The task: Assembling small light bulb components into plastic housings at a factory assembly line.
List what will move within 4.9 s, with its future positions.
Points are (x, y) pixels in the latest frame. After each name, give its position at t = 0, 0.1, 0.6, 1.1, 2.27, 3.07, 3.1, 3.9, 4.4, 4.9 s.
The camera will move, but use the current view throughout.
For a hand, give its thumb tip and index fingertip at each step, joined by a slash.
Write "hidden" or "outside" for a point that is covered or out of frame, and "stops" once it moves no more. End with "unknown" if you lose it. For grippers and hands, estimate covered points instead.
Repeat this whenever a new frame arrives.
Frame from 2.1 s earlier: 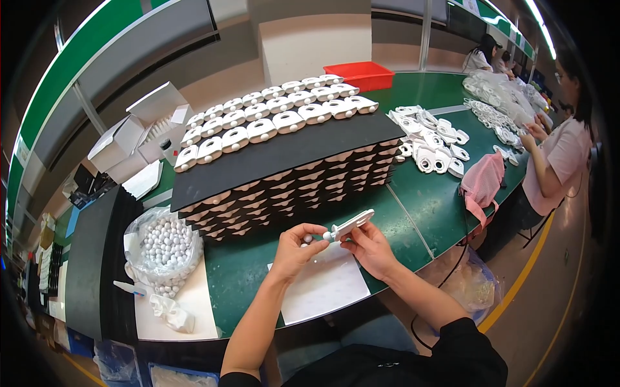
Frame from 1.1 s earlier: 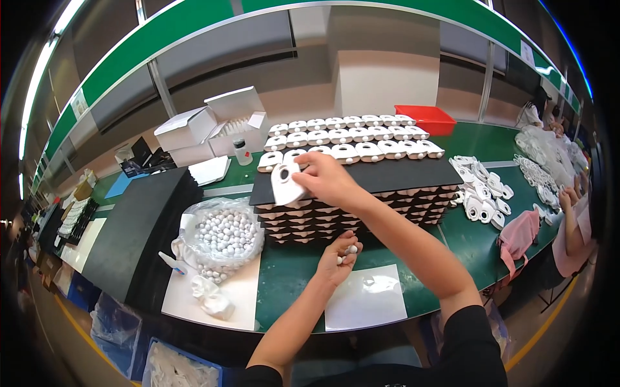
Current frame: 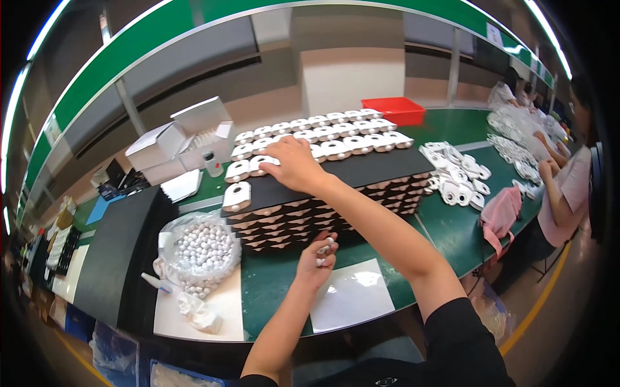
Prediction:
white plastic housing: hidden hidden (447, 193) (423, 229) (353, 271) (380, 247) (381, 246) (375, 244) (306, 188) (262, 192)
white plastic housing: hidden hidden (448, 195) (421, 235) (432, 222) stops
small white bulb: hidden (322, 239) (319, 236) (323, 235) (334, 235) (347, 244) (349, 246) (357, 259) (310, 233) (261, 204)
left hand: (326, 241)/(325, 234) (322, 240)/(321, 232) (309, 230)/(323, 235) (320, 234)/(324, 227) (331, 240)/(333, 232) (345, 246)/(347, 237) (348, 248)/(350, 240) (360, 267)/(357, 257) (328, 234)/(342, 235) (336, 250)/(337, 236)
right hand: (267, 170)/(266, 158) (281, 170)/(278, 153) (450, 204)/(451, 188) (433, 229)/(424, 220) (364, 273)/(363, 268) (378, 255)/(375, 247) (381, 253)/(376, 245) (379, 253)/(374, 245) (319, 190)/(318, 172) (270, 181)/(275, 184)

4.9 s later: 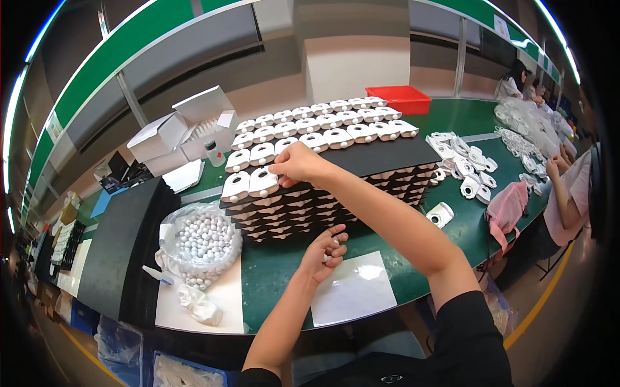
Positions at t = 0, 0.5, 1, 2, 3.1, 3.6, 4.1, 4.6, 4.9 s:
white plastic housing: (439, 215) (439, 215) (441, 218) (357, 264) (386, 239) (368, 242) (352, 229) (335, 225) (335, 224)
small white bulb: hidden (333, 235) (339, 231) (340, 228) (363, 246) hidden hidden hidden hidden
left hand: (340, 241)/(342, 227) (327, 223)/(337, 232) (334, 228)/(340, 221) (336, 230)/(340, 224) (365, 255)/(364, 242) (358, 269)/(354, 258) (352, 260)/(343, 237) (329, 249)/(325, 239) (327, 249)/(324, 242)
right hand: (272, 169)/(277, 172) (424, 170)/(419, 164) (449, 220)/(438, 212) (368, 265)/(369, 262) (388, 242)/(381, 236) (375, 248)/(369, 248) (358, 234)/(349, 226) (345, 228)/(334, 222) (347, 225)/(337, 224)

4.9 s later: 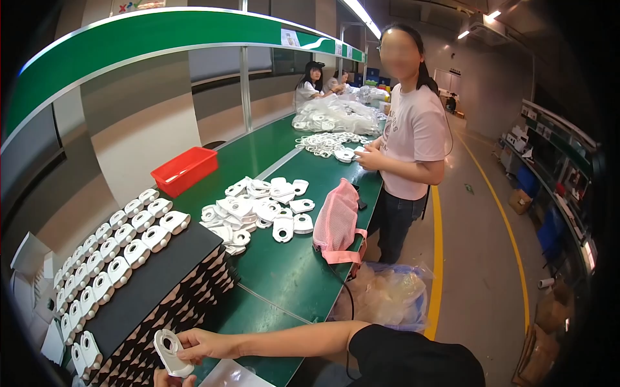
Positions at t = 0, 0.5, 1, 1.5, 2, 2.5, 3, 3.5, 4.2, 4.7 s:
white plastic housing: (172, 353) (173, 356) (173, 360) (172, 367) (175, 369) (175, 370) (175, 367) (174, 366) (175, 368) (177, 372)
left hand: (186, 376)/(177, 373) (190, 381)/(181, 376) (183, 378)/(175, 372) (173, 371)/(173, 377) (176, 371)/(176, 382) (176, 371)/(176, 379) (176, 374)/(175, 375) (173, 375)/(173, 373) (166, 378)/(166, 377) (169, 380)/(170, 382)
right hand: (178, 355)/(172, 355) (180, 361)/(171, 359) (182, 363)/(171, 357) (187, 367)/(181, 360) (186, 364)/(180, 360) (186, 366)/(181, 361) (186, 362)/(179, 358) (187, 361)/(179, 357) (185, 364)/(180, 360) (186, 368)/(183, 363)

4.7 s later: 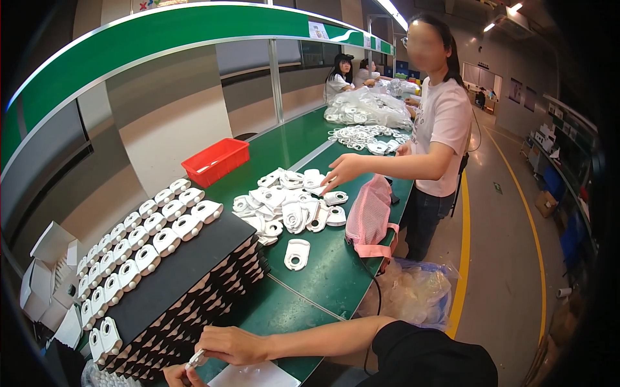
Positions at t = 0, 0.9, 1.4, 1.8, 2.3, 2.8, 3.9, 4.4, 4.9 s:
white plastic housing: (198, 360) (198, 357) (193, 346) (194, 348) stops

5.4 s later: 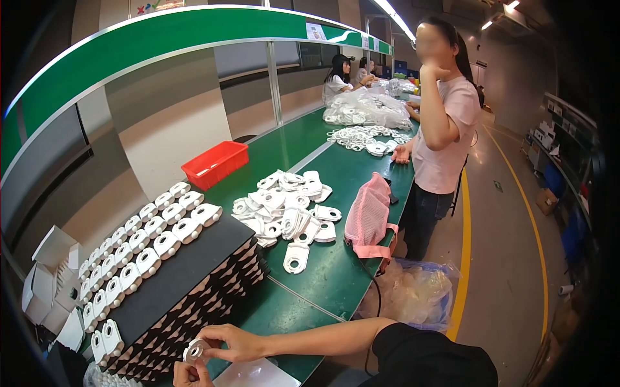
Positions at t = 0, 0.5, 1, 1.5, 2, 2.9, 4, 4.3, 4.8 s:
left hand: (198, 364)/(199, 371) (201, 364)/(200, 373) (202, 365)/(200, 374) (198, 367)/(199, 375) (198, 367)/(198, 369) (196, 362)/(193, 357) stops

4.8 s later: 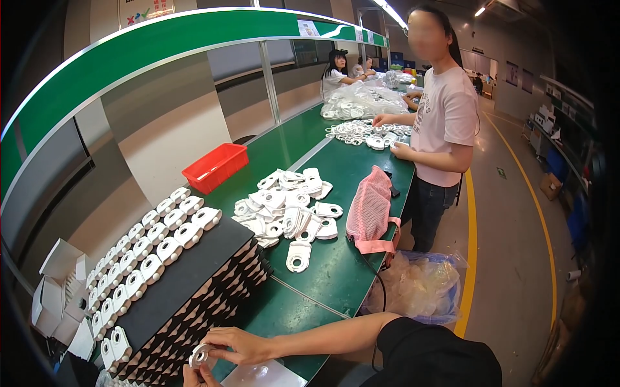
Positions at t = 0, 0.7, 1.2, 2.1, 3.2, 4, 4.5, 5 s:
left hand: (202, 363)/(199, 360) (203, 364)/(200, 362) (203, 364)/(200, 361) (203, 364)/(199, 360) (204, 363)/(200, 360) (204, 364)/(201, 362) (206, 378)/(195, 374) (206, 374)/(206, 372)
right hand: (213, 357)/(208, 351) (212, 356)/(208, 351) (213, 357)/(209, 350) (214, 356)/(208, 350) (213, 356)/(208, 349) (215, 355)/(209, 349) (213, 370)/(212, 366) (213, 365)/(208, 363)

